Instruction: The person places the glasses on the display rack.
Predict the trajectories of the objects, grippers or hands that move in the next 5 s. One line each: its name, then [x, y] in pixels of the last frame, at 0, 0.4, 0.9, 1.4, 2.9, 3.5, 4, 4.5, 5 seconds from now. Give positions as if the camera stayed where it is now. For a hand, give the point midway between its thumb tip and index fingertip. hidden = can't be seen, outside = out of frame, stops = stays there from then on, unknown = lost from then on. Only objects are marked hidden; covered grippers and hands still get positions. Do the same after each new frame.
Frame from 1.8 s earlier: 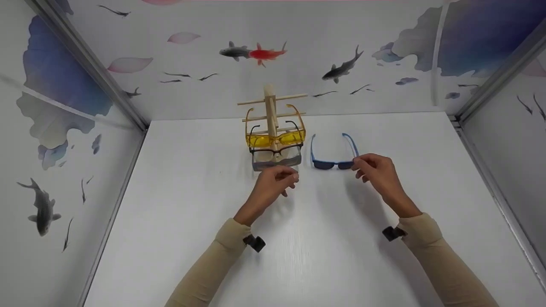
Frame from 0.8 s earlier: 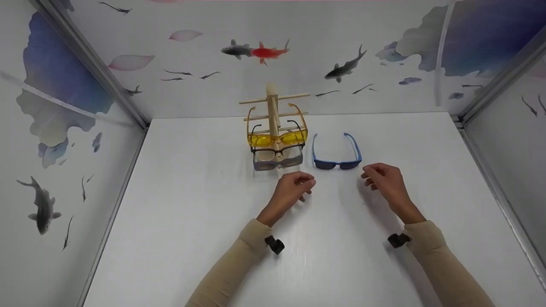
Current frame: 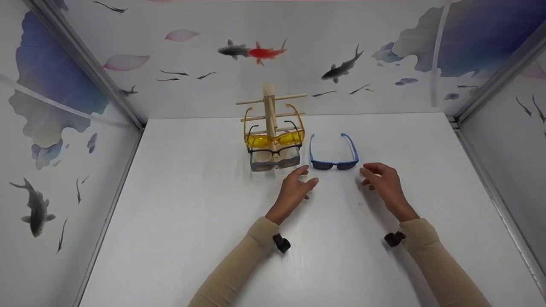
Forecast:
blue-framed sunglasses: [334, 164] [334, 164] [334, 164] [334, 164] [344, 172] stops

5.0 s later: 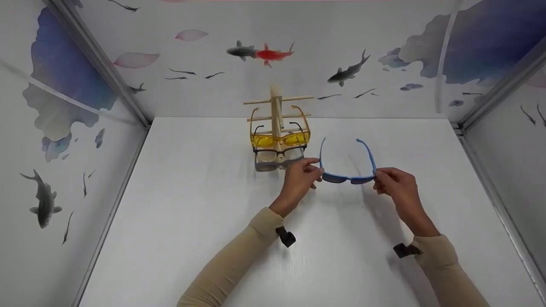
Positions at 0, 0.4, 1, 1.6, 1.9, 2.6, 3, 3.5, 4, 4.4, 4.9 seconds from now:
blue-framed sunglasses: [349, 178] [350, 177] [355, 173] [358, 168] [358, 166] [358, 160] [356, 155] [349, 149] [342, 143] [338, 140] [330, 135]
left hand: [326, 165] [328, 164] [331, 159] [333, 154] [333, 152] [333, 145] [330, 141] [321, 134] [314, 128] [309, 124] [300, 120]
right hand: [376, 172] [379, 172] [384, 168] [387, 164] [388, 162] [390, 156] [389, 152] [381, 145] [375, 138] [371, 134] [364, 129]

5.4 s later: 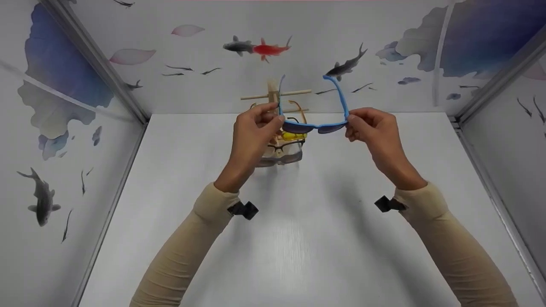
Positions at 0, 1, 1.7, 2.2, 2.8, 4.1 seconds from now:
blue-framed sunglasses: [316, 126] [299, 126] [289, 123] [285, 122] [283, 119] [279, 117]
left hand: [285, 113] [267, 113] [259, 111] [255, 111] stops
right hand: [350, 120] [332, 116] [322, 115] [318, 113] [316, 110] [313, 110]

